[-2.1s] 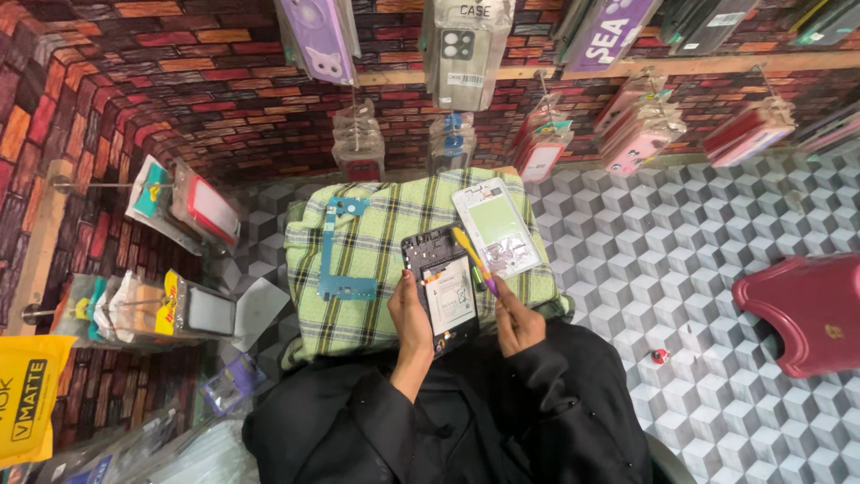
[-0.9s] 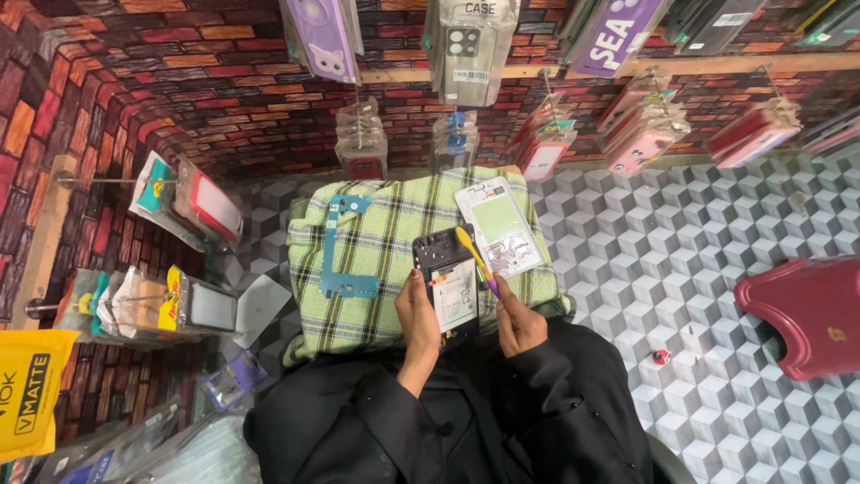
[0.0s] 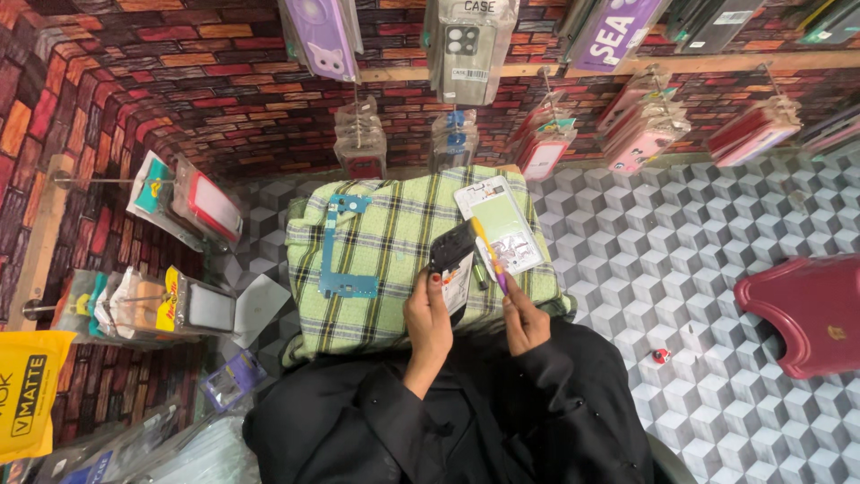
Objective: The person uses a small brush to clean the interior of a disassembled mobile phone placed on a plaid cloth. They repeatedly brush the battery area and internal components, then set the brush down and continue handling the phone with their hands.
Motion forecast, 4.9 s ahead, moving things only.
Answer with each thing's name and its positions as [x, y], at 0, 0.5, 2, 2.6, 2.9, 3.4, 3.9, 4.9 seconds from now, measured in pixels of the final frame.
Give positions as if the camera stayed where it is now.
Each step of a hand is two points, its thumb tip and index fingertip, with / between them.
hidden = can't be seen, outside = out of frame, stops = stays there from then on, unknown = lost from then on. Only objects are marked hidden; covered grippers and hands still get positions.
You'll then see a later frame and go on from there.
opened black phone with white battery: [453, 269] [450, 268] [431, 256] [421, 263] [417, 264] [417, 265] [433, 265] [423, 265]
yellow and purple toothbrush: [492, 258] [485, 263] [468, 268] [442, 283] [457, 275] [455, 295] [463, 286] [451, 289]
left hand: [436, 276]/[440, 268] [437, 281]/[432, 260] [419, 265]/[415, 247] [402, 256]/[399, 242] [400, 255]/[397, 241] [402, 242]/[394, 228] [396, 234]/[402, 229] [413, 289]/[415, 276]
right hand: [508, 301]/[507, 274] [506, 305]/[503, 277] [482, 311]/[483, 284] [462, 321]/[462, 294] [471, 311]/[471, 291] [462, 334]/[461, 312] [468, 326]/[468, 306] [483, 313]/[475, 295]

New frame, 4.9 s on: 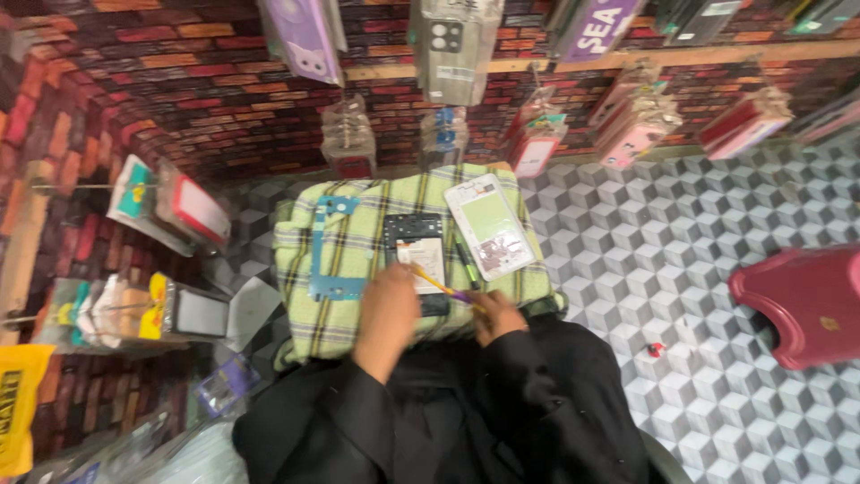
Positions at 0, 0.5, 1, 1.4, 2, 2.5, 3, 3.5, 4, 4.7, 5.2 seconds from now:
yellow and purple toothbrush: [445, 289] [470, 304] [486, 303] [486, 299] [463, 307] [427, 306] [422, 275] [416, 253] [417, 253] [438, 243] [440, 258]
left hand: [406, 290]/[408, 276] [433, 362]/[427, 322] [449, 361]/[445, 319] [450, 362]/[444, 321] [432, 363]/[412, 339] [432, 361]/[413, 338] [430, 350]/[409, 329] [430, 344]/[408, 330] [430, 346]/[410, 320] [433, 349]/[414, 315] [435, 347]/[415, 314]
right hand: [477, 312]/[469, 294] [501, 320]/[491, 306] [509, 329]/[510, 301] [519, 297]/[508, 288] [502, 306]/[484, 295] [467, 309]/[448, 295] [461, 284]/[447, 272] [449, 269]/[439, 254] [448, 269]/[439, 252] [460, 282]/[453, 257] [475, 289]/[465, 268]

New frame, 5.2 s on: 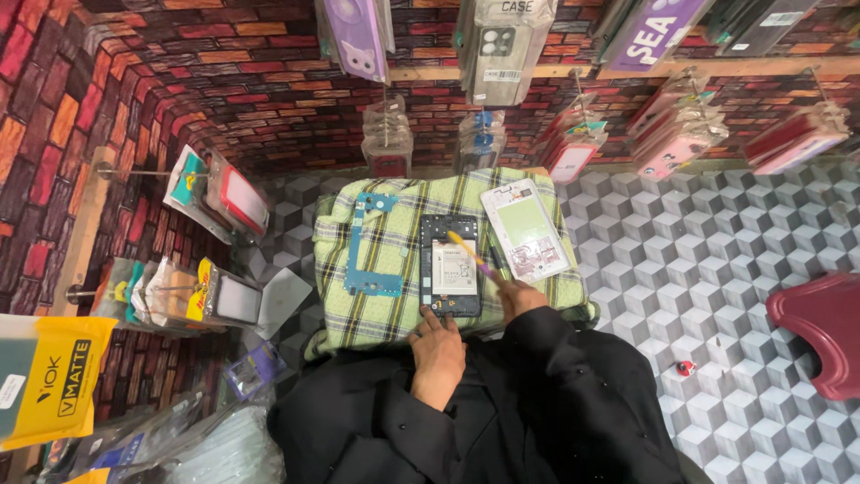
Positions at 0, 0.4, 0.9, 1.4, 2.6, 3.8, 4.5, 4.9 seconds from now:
yellow and purple toothbrush: [474, 258] [490, 305] [496, 299] [493, 316] [487, 286] [486, 272] [485, 277] [491, 322]
right hand: [507, 291]/[498, 270] [509, 345]/[504, 317] [503, 341]/[506, 313] [499, 365]/[505, 336] [498, 332]/[504, 304] [490, 330]/[498, 300] [489, 332]/[496, 304] [489, 357]/[497, 328]

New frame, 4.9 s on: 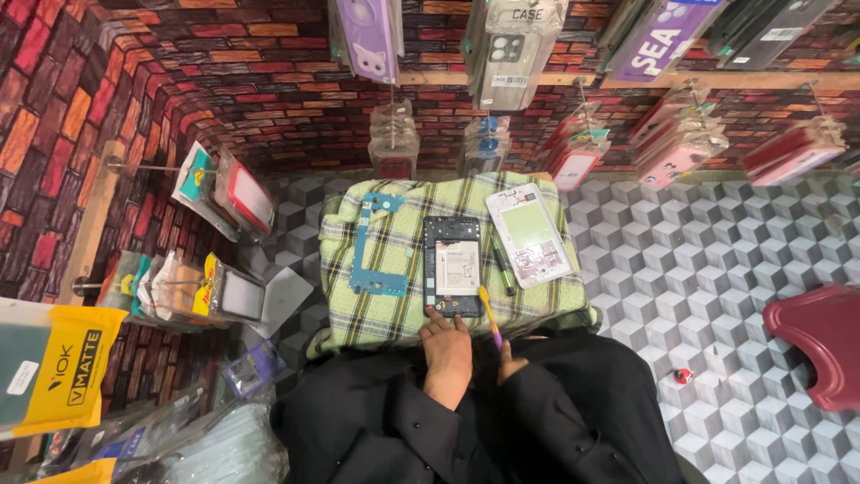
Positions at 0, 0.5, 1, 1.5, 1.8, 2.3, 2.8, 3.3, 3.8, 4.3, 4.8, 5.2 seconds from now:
yellow and purple toothbrush: [493, 324] [486, 265] [472, 256] [479, 248] [468, 249] [451, 248] [468, 242] [437, 248] [437, 250] [435, 250] [454, 236] [455, 244]
left hand: [455, 347]/[454, 313] [453, 348]/[453, 315] [455, 343]/[452, 315] [453, 342]/[453, 314] [455, 345]/[454, 315] [452, 344]/[435, 313] [453, 345]/[444, 319] [453, 341]/[445, 317] [455, 346]/[451, 316] stops
right hand: [491, 359]/[499, 330] [484, 314]/[491, 287] [467, 320]/[473, 293] [481, 306]/[488, 280] [488, 305]/[494, 278] [469, 297]/[474, 272] [466, 292]/[471, 267] [458, 285]/[457, 260] [455, 283]/[455, 257] [468, 282]/[453, 258] [499, 255]/[478, 242] [499, 261]/[478, 249]

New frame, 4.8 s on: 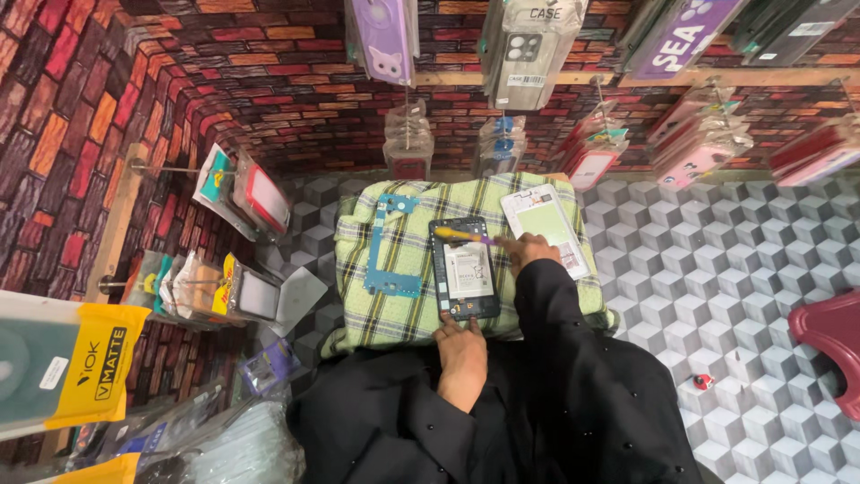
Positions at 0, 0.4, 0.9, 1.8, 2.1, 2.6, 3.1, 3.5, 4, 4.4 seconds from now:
yellow and purple toothbrush: [469, 237] [470, 245] [478, 244] [495, 259] [497, 320] [522, 323] [521, 335] [476, 341] [466, 291] [476, 308]
left hand: [478, 351]/[470, 318] [479, 351]/[471, 317] [471, 352]/[470, 316] [471, 349]/[469, 316] [478, 355]/[469, 322] [481, 363]/[463, 331] [484, 367]/[463, 339] stops
right hand: [514, 256]/[494, 243] [514, 262]/[493, 250] [496, 274]/[494, 259] [497, 297]/[502, 276] [527, 353]/[521, 330] [538, 363]/[536, 345] [542, 373]/[541, 358] [508, 379]/[502, 356] [494, 332]/[493, 307] [523, 312]/[509, 299]

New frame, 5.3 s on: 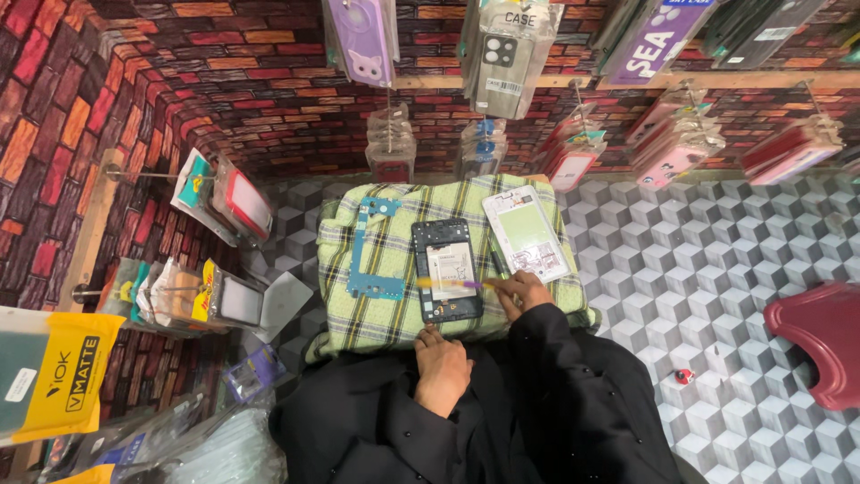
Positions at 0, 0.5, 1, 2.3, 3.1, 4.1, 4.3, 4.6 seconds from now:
yellow and purple toothbrush: [454, 284] [455, 285] [456, 307] [507, 303] [523, 306] [511, 269] [509, 258] [503, 247]
left hand: [472, 363]/[448, 344] [470, 363]/[447, 343] [469, 364]/[447, 344] [458, 364]/[435, 346] [472, 360]/[458, 338] [479, 348]/[465, 326] stops
right hand: [500, 297]/[489, 284] [497, 297]/[486, 286] [494, 302]/[482, 292] [553, 307]/[542, 295] [568, 306]/[558, 295] [549, 268]/[546, 260] [549, 266]/[544, 257] [533, 266]/[529, 253]

